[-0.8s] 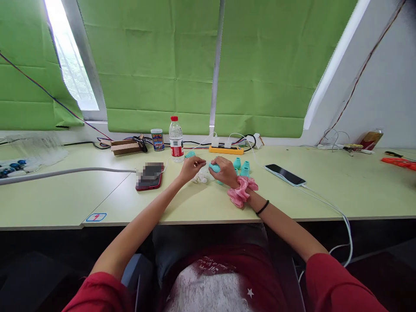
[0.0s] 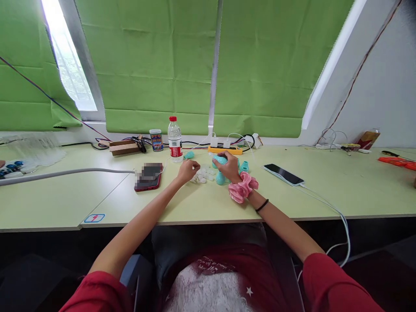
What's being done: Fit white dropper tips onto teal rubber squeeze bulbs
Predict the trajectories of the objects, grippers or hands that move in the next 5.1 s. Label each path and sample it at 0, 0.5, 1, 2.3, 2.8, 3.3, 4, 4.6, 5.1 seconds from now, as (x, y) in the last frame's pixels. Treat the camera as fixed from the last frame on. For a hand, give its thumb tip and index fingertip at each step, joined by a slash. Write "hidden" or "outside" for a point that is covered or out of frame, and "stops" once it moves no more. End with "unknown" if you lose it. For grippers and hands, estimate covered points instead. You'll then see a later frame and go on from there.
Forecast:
teal rubber squeeze bulb: (220, 160) (207, 171) (206, 170) hidden (208, 160) stops
left hand: (198, 167)/(200, 169) (202, 159)/(197, 171) (203, 157)/(196, 169) (199, 168)/(201, 167) (206, 177)/(211, 169) (195, 173)/(199, 168) (193, 171)/(197, 168) stops
right hand: (215, 160)/(218, 157) (202, 172)/(204, 169) (202, 172)/(204, 172) unknown

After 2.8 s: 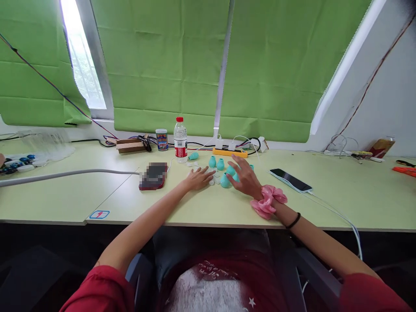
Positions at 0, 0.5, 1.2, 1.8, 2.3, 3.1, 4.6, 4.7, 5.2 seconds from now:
left hand: (211, 179)/(216, 171) (199, 174)/(203, 169) (197, 171)/(201, 169) (197, 171)/(200, 170) (196, 172)/(200, 171) (198, 175)/(202, 174) (199, 168)/(201, 166) (202, 167)/(203, 166) (204, 185)/(206, 182)
right hand: (226, 179)/(224, 166) (193, 171)/(198, 165) (200, 171)/(201, 172) (202, 169)/(201, 170) (204, 174)/(199, 171) (206, 166)/(206, 163) (206, 177)/(203, 175) (206, 180)/(204, 179) (212, 191)/(210, 187)

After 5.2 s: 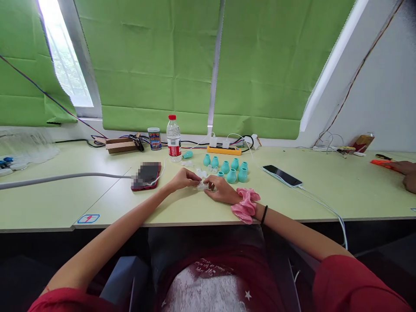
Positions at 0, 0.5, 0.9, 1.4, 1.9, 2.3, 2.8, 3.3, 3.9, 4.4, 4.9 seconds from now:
teal rubber squeeze bulb: (220, 175) (220, 175) (220, 175) (220, 175) (220, 175) (220, 175) (216, 179) (215, 180) stops
right hand: (207, 190)/(204, 186) (206, 190)/(203, 186) (206, 188)/(204, 183) (207, 186)/(206, 184) (206, 186)/(204, 185) (211, 182)/(213, 165) (212, 181)/(215, 177) (213, 182)/(210, 179) (213, 186)/(211, 184) (211, 189)/(211, 188) (208, 181)/(211, 185)

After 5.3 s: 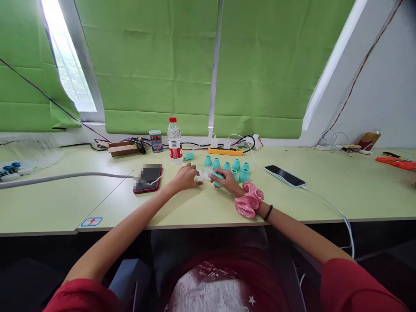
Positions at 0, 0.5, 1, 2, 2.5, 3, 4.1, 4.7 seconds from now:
teal rubber squeeze bulb: (218, 178) (218, 178) (215, 183) (213, 181) (236, 145) (240, 158) stops
white dropper tip: (210, 173) (209, 176) (206, 181) (204, 178) (234, 134) hidden (240, 152) (240, 152)
left hand: (202, 182)/(199, 176) (192, 184)/(191, 180) (199, 183)/(202, 179) (199, 174)/(203, 172) unknown
right hand: (211, 175)/(211, 177) (210, 179)/(209, 177) (208, 186)/(206, 180) (205, 183)/(205, 184) (233, 140)/(235, 139) (235, 152)/(240, 154) (205, 181)/(200, 177) (206, 176)/(204, 171)

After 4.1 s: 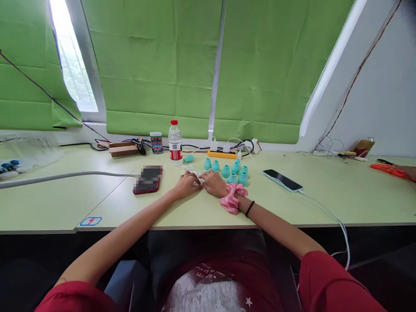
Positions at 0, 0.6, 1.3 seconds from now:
left hand: (202, 186)/(200, 186) (205, 182)/(205, 182) (203, 179)/(206, 178)

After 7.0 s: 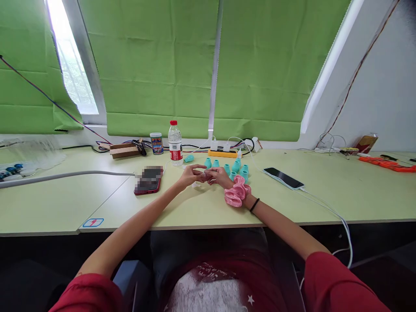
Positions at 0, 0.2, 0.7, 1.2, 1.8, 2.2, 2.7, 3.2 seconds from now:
teal rubber squeeze bulb: (233, 176) (233, 176) (233, 176) (206, 172) (200, 179) (202, 182) (196, 171) (197, 175)
white dropper tip: (206, 174) (208, 168) (235, 162) (223, 170) (210, 179) (210, 181) (204, 169) (207, 173)
left hand: (207, 175)/(208, 168) (206, 172)/(205, 163) (239, 181)/(231, 176) (210, 174)/(211, 169) (207, 185)/(201, 185) (205, 184)/(206, 182) (206, 174)/(205, 174) (207, 178)/(204, 180)

